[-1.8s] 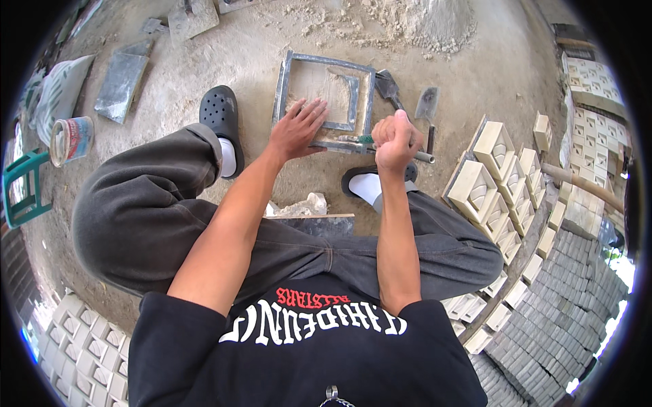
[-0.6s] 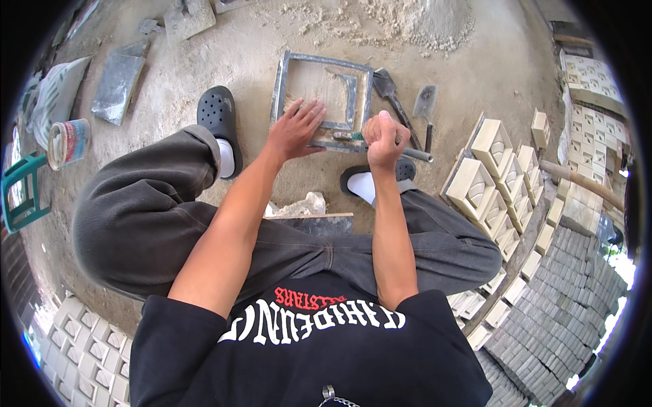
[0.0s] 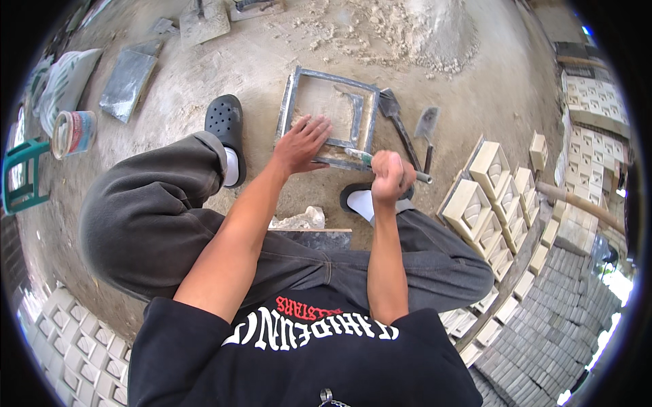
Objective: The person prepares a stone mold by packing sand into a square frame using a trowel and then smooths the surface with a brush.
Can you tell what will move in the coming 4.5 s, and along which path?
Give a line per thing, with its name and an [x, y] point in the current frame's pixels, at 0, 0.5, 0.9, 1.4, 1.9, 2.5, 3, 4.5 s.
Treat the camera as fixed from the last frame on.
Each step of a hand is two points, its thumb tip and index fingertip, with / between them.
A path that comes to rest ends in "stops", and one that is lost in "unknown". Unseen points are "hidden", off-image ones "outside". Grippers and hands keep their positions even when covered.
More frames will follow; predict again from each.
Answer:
green-handled metal tamping tool: [367, 158] [365, 162] [364, 163] [370, 165] [369, 161] [365, 160] [367, 158] [336, 150]
right hand: [392, 154]/[383, 173] [400, 154]/[392, 175] [399, 148]/[394, 172] [401, 146]/[398, 171] [402, 141]/[396, 165] [391, 147]/[386, 172] [396, 145]/[388, 168] [371, 136]/[368, 164]

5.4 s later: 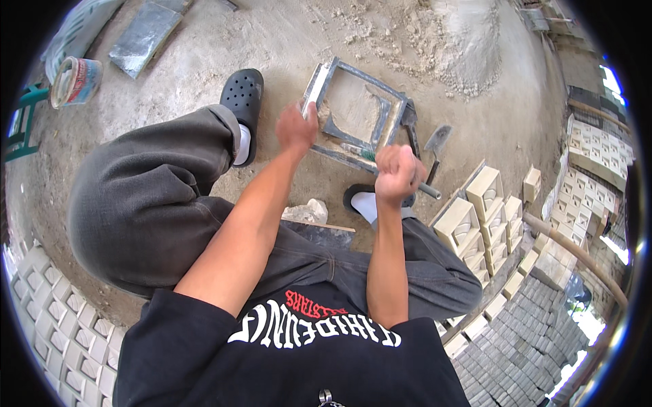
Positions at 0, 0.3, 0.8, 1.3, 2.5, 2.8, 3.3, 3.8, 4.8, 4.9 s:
green-handled metal tamping tool: [368, 155] [370, 157] [355, 146] [358, 150] [376, 156] [378, 157] [360, 148] [343, 144] [338, 143] [327, 144]
left hand: [311, 104]/[300, 102] [313, 105]/[301, 104] [312, 103]/[299, 104] [313, 101]/[303, 103] [312, 102]/[300, 103] [313, 103]/[300, 104] [312, 101]/[305, 105] [331, 88]/[321, 88] [327, 95]/[319, 91] [326, 94]/[320, 91]
right hand: [402, 143]/[392, 167] [408, 151]/[395, 175] [392, 129]/[378, 155] [393, 136]/[384, 162] [415, 148]/[404, 170] [408, 140]/[396, 163] [392, 132]/[381, 157] [372, 130]/[364, 155] [368, 133]/[358, 157] [357, 131]/[347, 158]

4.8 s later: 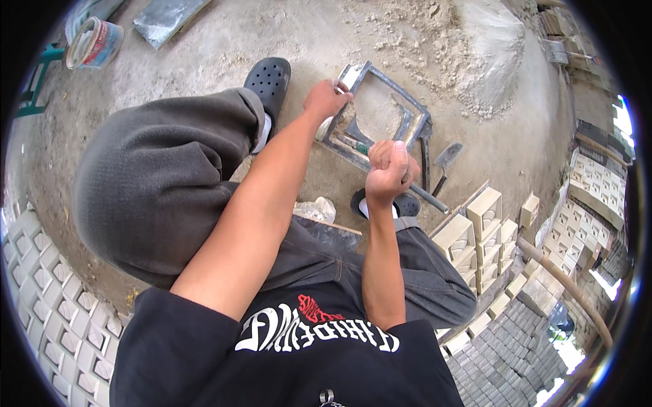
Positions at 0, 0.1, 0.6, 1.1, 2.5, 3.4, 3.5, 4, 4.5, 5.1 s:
green-handled metal tamping tool: [362, 148] [351, 146] [355, 147] [366, 152] [369, 143] [370, 140] [373, 134] [373, 124] [367, 118] [380, 107]
right hand: [393, 142]/[379, 164] [383, 138]/[369, 163] [391, 137]/[375, 159] [411, 140]/[395, 166] [401, 146]/[383, 164] [416, 125]/[401, 154] [423, 125]/[405, 155] [415, 109]/[398, 138] [411, 99]/[400, 129] [418, 87]/[410, 119]

